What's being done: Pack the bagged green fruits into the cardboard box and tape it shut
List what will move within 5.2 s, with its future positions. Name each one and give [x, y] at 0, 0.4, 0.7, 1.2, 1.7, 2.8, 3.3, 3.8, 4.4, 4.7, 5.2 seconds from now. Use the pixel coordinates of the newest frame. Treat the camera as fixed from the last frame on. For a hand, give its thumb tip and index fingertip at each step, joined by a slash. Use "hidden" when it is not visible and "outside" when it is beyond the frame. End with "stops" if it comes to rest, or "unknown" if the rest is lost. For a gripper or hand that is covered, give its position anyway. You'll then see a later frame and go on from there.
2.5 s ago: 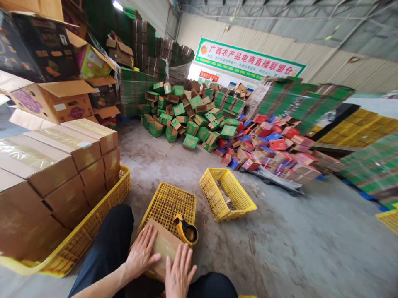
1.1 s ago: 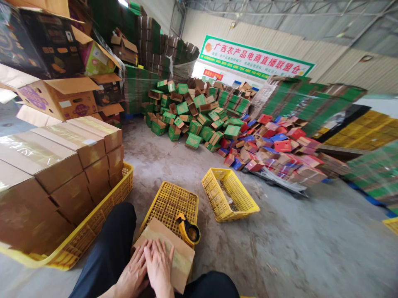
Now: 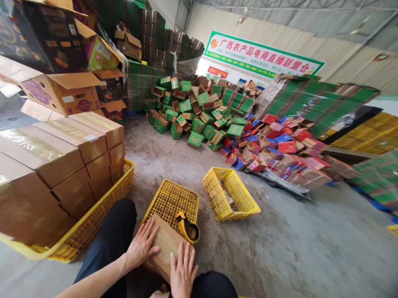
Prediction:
left hand: [159, 246]/[160, 225] [162, 255]/[171, 242] [151, 241]/[157, 227] [156, 249]/[167, 239] [157, 241]/[162, 230] [153, 253]/[153, 232] [152, 269]/[159, 251] [153, 256]/[152, 235] [153, 247]/[153, 229] [154, 247]/[152, 228] [159, 252]/[158, 233]
right hand: [171, 255]/[182, 243] [160, 257]/[169, 245] [171, 264]/[178, 252] [160, 252]/[167, 242] [167, 262]/[178, 251] [170, 268]/[182, 257] [158, 270]/[164, 256] [156, 273]/[168, 260] [146, 244]/[147, 229] [149, 231]/[152, 218] [174, 253]/[181, 242]

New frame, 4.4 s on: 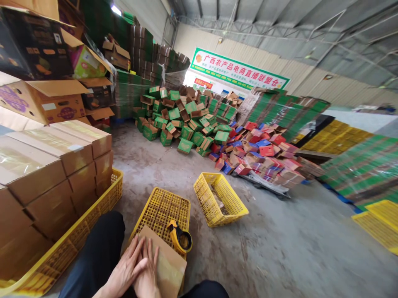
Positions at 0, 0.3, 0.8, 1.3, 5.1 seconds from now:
small taped brown cardboard box: [158, 263] [160, 261] [157, 259] [155, 261] [165, 251]
left hand: [142, 260]/[142, 240] [144, 259]/[141, 239] [149, 265]/[148, 243] [155, 264]/[159, 245] [157, 257]/[158, 232]
right hand: [135, 257]/[136, 240] [139, 242]/[141, 228] [165, 264]/[172, 250] [161, 268]/[166, 254] [174, 261]/[182, 248]

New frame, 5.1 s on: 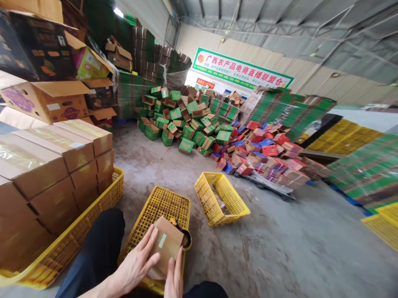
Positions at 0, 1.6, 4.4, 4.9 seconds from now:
small taped brown cardboard box: [163, 248] [159, 239] [165, 263] [157, 253]
left hand: [155, 253]/[156, 228] [150, 255]/[151, 227] [149, 244]/[147, 251] [137, 237]/[132, 229]
right hand: [172, 258]/[181, 246] [151, 239]/[152, 223] [192, 273]/[194, 260] unknown

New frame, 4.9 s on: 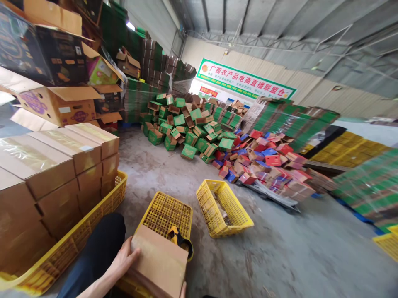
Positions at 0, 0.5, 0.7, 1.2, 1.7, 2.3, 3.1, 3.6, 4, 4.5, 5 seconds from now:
left hand: [139, 245]/[133, 236] [138, 258]/[135, 239] [141, 248]/[138, 232] [141, 250]/[138, 230] [143, 256]/[146, 238] [154, 270]/[158, 248] [152, 269]/[155, 248] [140, 268]/[139, 244] [147, 276]/[148, 255] [141, 271]/[143, 250] [138, 270]/[137, 245]

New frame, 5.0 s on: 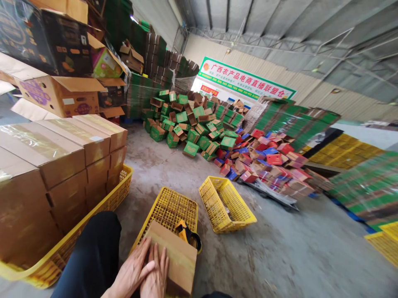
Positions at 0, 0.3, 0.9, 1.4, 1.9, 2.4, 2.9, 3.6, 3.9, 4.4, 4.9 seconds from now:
left hand: [152, 264]/[151, 239] [147, 256]/[146, 234] [147, 256]/[148, 236] [157, 265]/[159, 245] [169, 267]/[172, 247] [158, 257]/[160, 235] [155, 250]/[159, 240] [153, 246]/[157, 233] [156, 252]/[158, 233] [157, 252]/[159, 234] [175, 270]/[174, 246]
right hand: [145, 260]/[151, 244] [141, 255]/[145, 238] [148, 250]/[150, 236] [168, 265]/[176, 253] [170, 270]/[174, 255] [161, 270]/[171, 257] [151, 265]/[151, 249] [156, 249]/[157, 235] [165, 255]/[168, 240] [181, 265]/[187, 252] [180, 266]/[187, 253]

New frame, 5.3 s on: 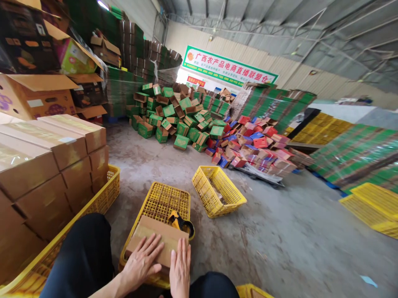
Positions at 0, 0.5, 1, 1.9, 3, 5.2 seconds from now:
small taped brown cardboard box: [157, 246] [160, 245] [161, 246] [160, 249] [160, 245] [165, 233]
left hand: [160, 265]/[165, 243] [151, 245]/[151, 226] [153, 249]/[153, 227] [149, 243]/[151, 226] [155, 249]/[156, 229] [174, 256]/[177, 231]
right hand: [173, 253]/[181, 240] [174, 250]/[184, 238] [170, 263]/[183, 250] [142, 256]/[151, 242] [170, 248]/[182, 237] unknown

